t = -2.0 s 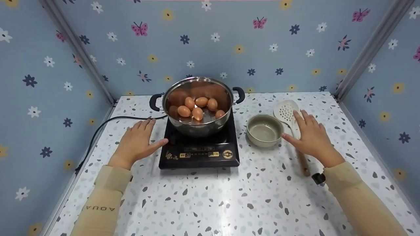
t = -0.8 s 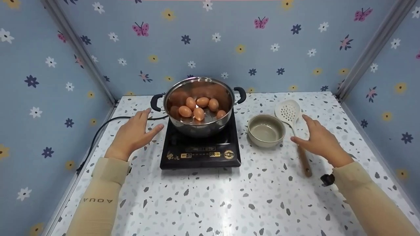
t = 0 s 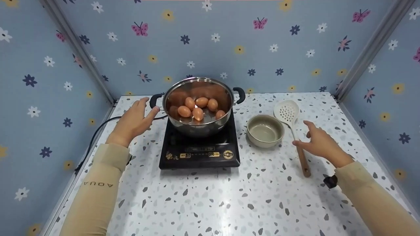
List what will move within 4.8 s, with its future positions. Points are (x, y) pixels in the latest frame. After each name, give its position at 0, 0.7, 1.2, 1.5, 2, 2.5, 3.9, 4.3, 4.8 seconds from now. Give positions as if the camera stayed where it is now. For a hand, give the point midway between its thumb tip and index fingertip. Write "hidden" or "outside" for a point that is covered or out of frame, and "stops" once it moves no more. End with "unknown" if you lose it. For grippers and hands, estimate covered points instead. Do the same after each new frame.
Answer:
right hand: (293, 128) (294, 135) (294, 141) (294, 144) (294, 148) (292, 151) (294, 145) (296, 143) (299, 142)

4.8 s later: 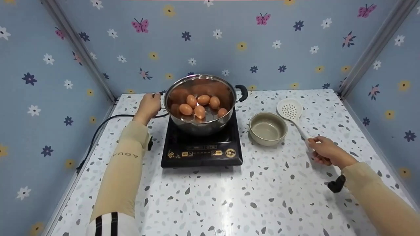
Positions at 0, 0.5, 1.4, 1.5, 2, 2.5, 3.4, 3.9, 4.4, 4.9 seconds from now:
white slotted spoon with wooden handle: (297, 123) (298, 122) (299, 102) (299, 100) (293, 90) (287, 84) (270, 74) (262, 68) (248, 70) (234, 77)
right hand: (302, 140) (305, 139) (309, 123) (309, 122) (308, 113) (303, 107) (293, 95) (287, 89) (275, 85) (262, 85)

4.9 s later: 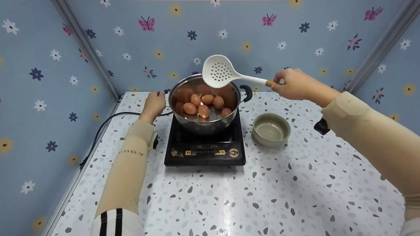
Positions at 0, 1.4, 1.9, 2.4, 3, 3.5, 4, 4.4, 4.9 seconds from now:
white slotted spoon with wooden handle: (240, 77) (231, 91) (231, 94) (226, 100) (220, 107) (218, 111) (213, 114) (210, 111) (213, 106)
brown egg: (203, 111) (203, 111) (203, 111) (201, 114) hidden hidden (189, 119) (187, 113) (190, 106)
right hand: (267, 86) (251, 93) (249, 96) (243, 100) (242, 103) (241, 102) (240, 105) (238, 104) (241, 101)

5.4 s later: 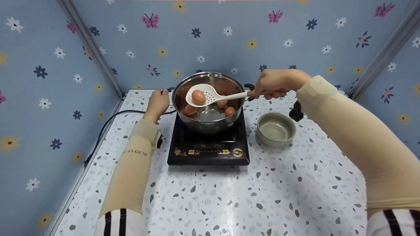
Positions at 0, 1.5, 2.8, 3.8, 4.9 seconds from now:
white slotted spoon with wooden handle: (222, 98) (249, 86) (276, 74) (296, 87) (296, 115)
brown egg: (199, 97) (226, 82) (252, 67) (274, 79) (274, 109)
right hand: (249, 95) (283, 85) (309, 79) (326, 94) (329, 119)

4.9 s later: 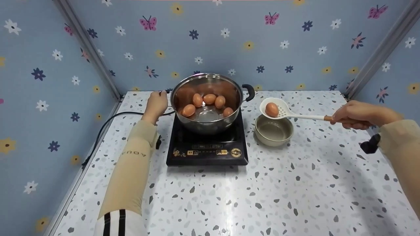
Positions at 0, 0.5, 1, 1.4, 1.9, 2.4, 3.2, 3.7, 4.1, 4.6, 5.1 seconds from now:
white slotted spoon with wooden handle: (293, 115) (294, 123) (294, 127) (293, 129) (292, 129) (292, 125) (297, 115) (299, 109) (298, 102) (295, 92) (290, 83)
brown egg: (272, 109) (273, 119) (271, 125) (268, 130) (267, 133) stops
right hand: (326, 119) (329, 125) (328, 126) (325, 127) (321, 125) (321, 122) (328, 114) (330, 110) (330, 106) (328, 98) (324, 91)

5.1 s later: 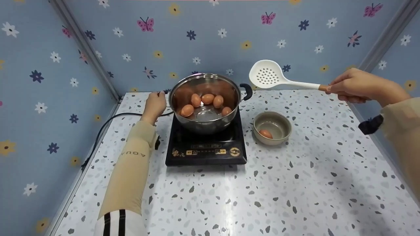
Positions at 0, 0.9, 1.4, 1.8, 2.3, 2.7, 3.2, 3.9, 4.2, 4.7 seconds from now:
white slotted spoon with wooden handle: (287, 82) (270, 76) (258, 80) (253, 81) (243, 79) (237, 81) (233, 82) (224, 86) (222, 89) (217, 91)
right hand: (321, 89) (304, 86) (293, 87) (285, 88) (274, 87) (267, 90) (262, 91) (251, 93) (247, 94) (240, 94)

